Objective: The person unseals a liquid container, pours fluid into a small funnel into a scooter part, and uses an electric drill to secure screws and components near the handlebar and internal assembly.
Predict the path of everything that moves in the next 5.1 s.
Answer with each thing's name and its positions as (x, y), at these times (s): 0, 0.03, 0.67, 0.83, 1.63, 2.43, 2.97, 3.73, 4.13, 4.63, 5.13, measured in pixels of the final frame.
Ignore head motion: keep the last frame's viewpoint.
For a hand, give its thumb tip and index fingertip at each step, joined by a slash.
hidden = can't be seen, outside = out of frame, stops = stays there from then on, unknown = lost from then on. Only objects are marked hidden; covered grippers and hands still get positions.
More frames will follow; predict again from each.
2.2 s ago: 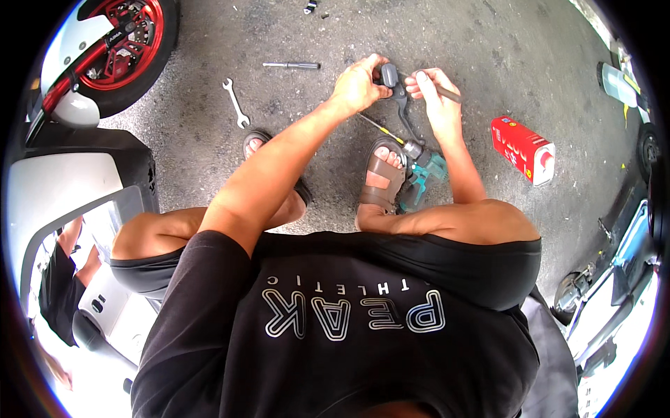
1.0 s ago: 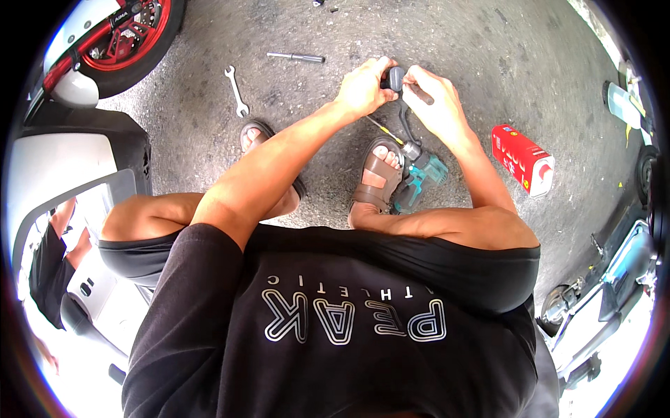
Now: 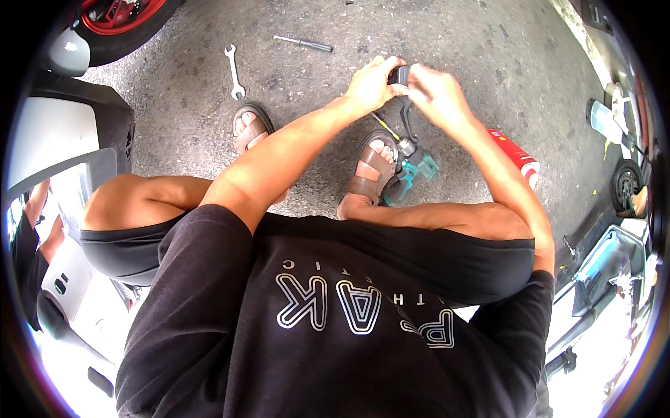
thin brown-handled screwdriver: (417, 87) (418, 87) (446, 85) (444, 89) (442, 91) (415, 96) (432, 87) (430, 99) (429, 105) (423, 105) (422, 102)
left hand: (404, 90)/(402, 64) (403, 89)/(402, 64) (404, 93)/(398, 64) (405, 94)/(400, 64) (401, 91)/(397, 64) (403, 91)/(400, 65) (402, 93)/(398, 64) (392, 94)/(400, 65) (397, 100)/(380, 74) (397, 104)/(396, 80) (401, 106)/(403, 82)
right hand: (410, 90)/(412, 79) (408, 92)/(409, 81) (429, 77)/(424, 78) (433, 82)/(426, 80) (424, 80)/(418, 80) (415, 103)/(413, 87) (442, 87)/(430, 83) (444, 102)/(430, 92) (432, 114)/(429, 100) (434, 119)/(425, 104) (432, 111)/(426, 102)

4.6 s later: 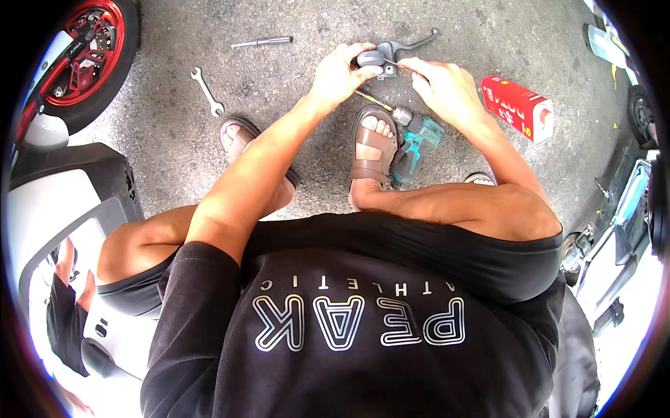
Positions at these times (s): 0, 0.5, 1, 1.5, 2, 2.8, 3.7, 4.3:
black brake lever and master cylinder assembly: (383, 56) (382, 56) (379, 58) (366, 59) (374, 57) (382, 57) (390, 54) (390, 54)
left hand: (378, 74)/(370, 50) (383, 75)/(378, 49) (387, 73)/(382, 48) (382, 72)/(380, 47) (388, 73)/(380, 48) (383, 71)/(378, 50) (368, 63)/(378, 54) (369, 62)/(374, 53)
right hand: (419, 78)/(406, 65) (414, 69)/(406, 62) (405, 58)/(401, 54) (389, 69)/(391, 65) (403, 64)/(401, 61) (411, 79)/(402, 67) (400, 77)/(393, 67) (401, 74)/(391, 63)

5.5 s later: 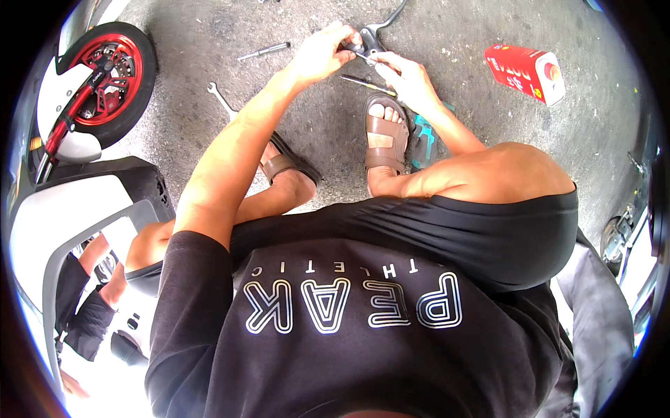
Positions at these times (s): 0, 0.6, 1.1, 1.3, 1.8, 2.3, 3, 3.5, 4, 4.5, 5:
thin brown-handled screwdriver: (373, 62) (370, 50) (372, 59) (371, 59) (375, 62) (368, 62) (369, 61) (373, 57) (376, 54) (385, 29) (364, 32)
left hand: (353, 55)/(355, 42) (353, 50)/(360, 42) (353, 49)/(355, 45) (354, 51)/(355, 47) (351, 55)/(357, 47) (340, 47)/(345, 43) (342, 46)/(347, 44) (347, 48)/(352, 46) (344, 49)/(348, 45) (340, 55)/(342, 50) (345, 64)/(343, 54)
right hand: (376, 68)/(372, 59) (376, 51)/(369, 43) (376, 64)/(372, 55) (375, 63)/(370, 53) (381, 70)/(374, 60) (372, 63)/(370, 56) (376, 65)/(371, 58) (378, 61)/(372, 52) (380, 59)/(372, 50) (382, 42)/(379, 29) (359, 42)/(365, 25)

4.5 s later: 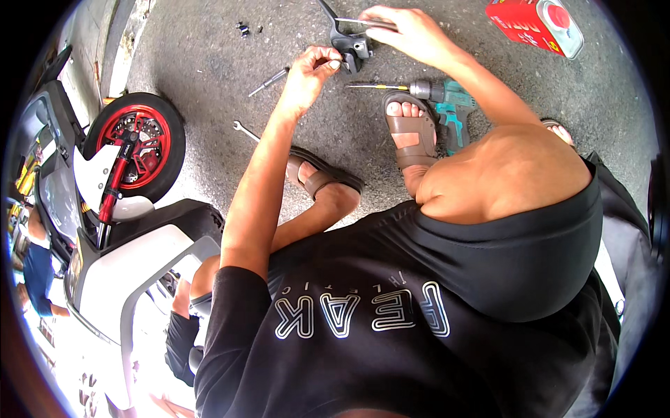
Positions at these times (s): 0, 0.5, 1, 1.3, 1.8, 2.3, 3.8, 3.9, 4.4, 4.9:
thin brown-handled screwdriver: (370, 23) (352, 31) (367, 28) (380, 37) (361, 33) (355, 33) stops
right hand: (371, 37)/(365, 24) (350, 45)/(351, 24) (381, 40)/(371, 24) (382, 47)/(367, 37) (352, 40)/(357, 35) (348, 44)/(357, 38) (350, 48)/(358, 41) stops

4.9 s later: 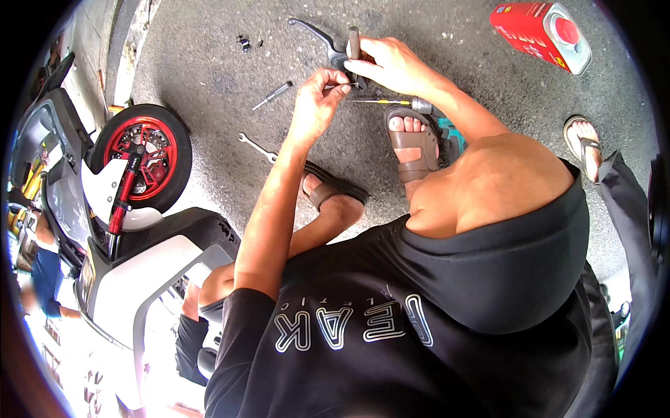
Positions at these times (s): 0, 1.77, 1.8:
thin brown-handled screwdriver: (355, 52) (390, 31) (389, 28)
small metal pin: (341, 86) (329, 88) (319, 92)
left hand: (347, 87)/(343, 82) (321, 104)/(317, 100) (312, 108)/(309, 104)
right hand: (351, 65)/(359, 57) (374, 40)/(376, 36) (373, 37)/(374, 34)

